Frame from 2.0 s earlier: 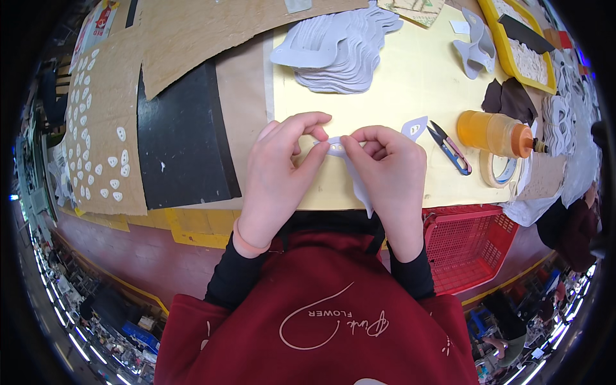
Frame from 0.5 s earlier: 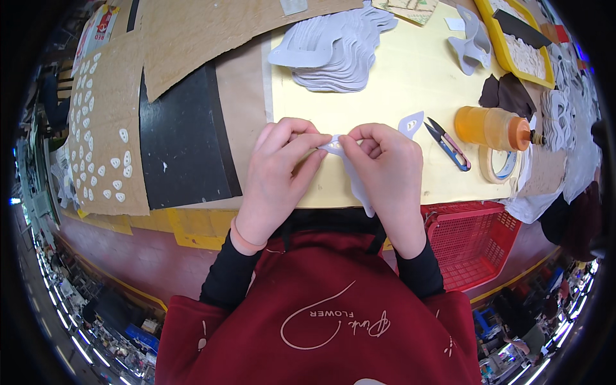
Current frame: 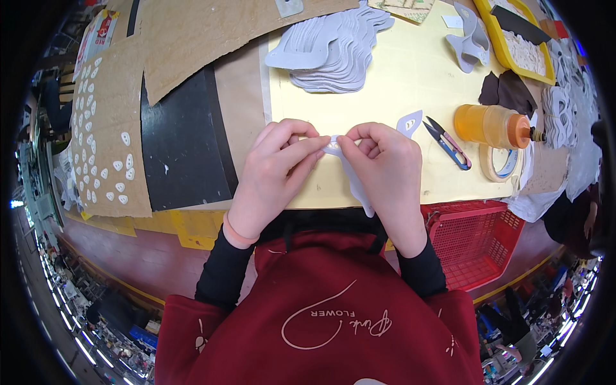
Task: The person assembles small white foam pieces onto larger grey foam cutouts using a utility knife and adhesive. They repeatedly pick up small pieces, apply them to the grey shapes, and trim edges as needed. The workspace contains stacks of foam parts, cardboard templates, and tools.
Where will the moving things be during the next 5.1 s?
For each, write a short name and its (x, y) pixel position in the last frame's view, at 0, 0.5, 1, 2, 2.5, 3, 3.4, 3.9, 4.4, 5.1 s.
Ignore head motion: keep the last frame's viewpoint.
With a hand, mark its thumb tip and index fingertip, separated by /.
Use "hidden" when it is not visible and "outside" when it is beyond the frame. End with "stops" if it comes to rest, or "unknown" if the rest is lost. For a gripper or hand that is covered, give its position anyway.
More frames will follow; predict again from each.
grey foam cutout with small white pieces: (350, 170) (343, 160) (329, 147) (332, 150) (342, 152) (349, 164) (344, 163) (348, 156) (382, 167) (381, 191)
left hand: (315, 155)/(326, 139) (316, 157)/(328, 141) (317, 152)/(320, 136) (316, 152)/(320, 140) (321, 153)/(322, 143) (323, 153)/(324, 142) (324, 155)/(324, 146) (328, 157)/(325, 136) (365, 176)/(370, 164) (370, 195)/(366, 193)
right hand: (342, 142)/(351, 143) (345, 153)/(341, 140) (360, 170)/(338, 138) (345, 158)/(338, 140) (341, 156)/(340, 144) (349, 152)/(348, 142) (351, 154)/(348, 145) (344, 154)/(341, 136) (383, 177)/(379, 166) (384, 201)/(385, 197)

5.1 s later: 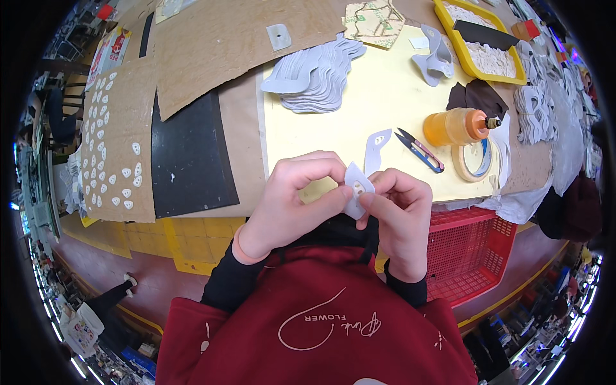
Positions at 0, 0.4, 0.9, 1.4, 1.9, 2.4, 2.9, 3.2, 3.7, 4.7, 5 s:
grey foam cutout with small white pieces: (357, 189) (355, 188) (351, 198) (346, 199) (348, 196) (344, 192) (348, 181) (348, 181) (341, 185) (344, 191) (344, 197)
left hand: (348, 193)/(345, 192) (344, 199)/(340, 199) (337, 205)/(337, 204) (331, 202)/(335, 206) (335, 205)/(339, 206) (336, 199)/(336, 201) (334, 196)/(331, 193) (334, 198)/(333, 193) (325, 201)/(324, 197) (331, 204)/(325, 208) (333, 214)/(325, 214)
right hand: (360, 197)/(361, 194) (348, 201)/(351, 201) (347, 209)/(350, 212) (341, 207)/(346, 213) (342, 207)/(349, 220) (340, 201)/(343, 212) (342, 194)/(336, 200) (342, 195)/(337, 199) (337, 198)/(329, 199) (345, 201)/(346, 216) (344, 205)/(350, 221)

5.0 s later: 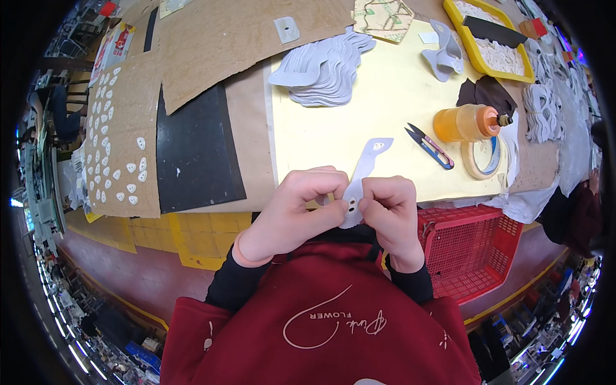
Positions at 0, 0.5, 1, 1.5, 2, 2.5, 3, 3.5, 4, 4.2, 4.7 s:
grey foam cutout with small white pieces: (354, 193) (356, 203) (346, 179) (344, 182) (343, 184) (335, 185) (351, 165) (351, 165) (353, 171) (349, 178) (346, 174)
left hand: (343, 210)/(334, 210) (346, 214)/(338, 214) (343, 190)/(331, 197) (335, 176)/(330, 183) (343, 187)/(335, 193) (333, 186)/(326, 190) (342, 184)/(337, 178) (344, 180)/(339, 178) (342, 180)/(338, 181) (343, 190)/(339, 190) (344, 188)/(340, 191)
right hand: (354, 201)/(359, 217) (355, 202)/(348, 215) (345, 187)/(347, 192) (346, 191)/(345, 190) (346, 192)/(347, 193) (337, 194)/(339, 193) (355, 175)/(351, 176) (354, 174)/(351, 171) (355, 184)/(353, 179) (350, 189)/(351, 186) (349, 183)/(347, 182)

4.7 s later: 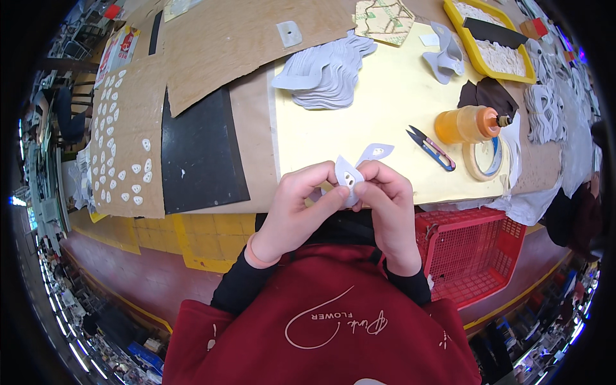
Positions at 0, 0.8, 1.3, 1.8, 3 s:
grey foam cutout with small white pieces: (347, 176) (344, 176) (357, 194) (331, 149) (345, 161)
left hand: (346, 190)/(342, 193) (340, 176)/(332, 189) (348, 193)/(342, 202) (306, 124)/(321, 130) (338, 167)/(335, 162)
right hand: (351, 184)/(349, 184) (349, 182)/(344, 182) (348, 207)/(350, 215) (336, 159)/(332, 158) (357, 160)/(343, 160)

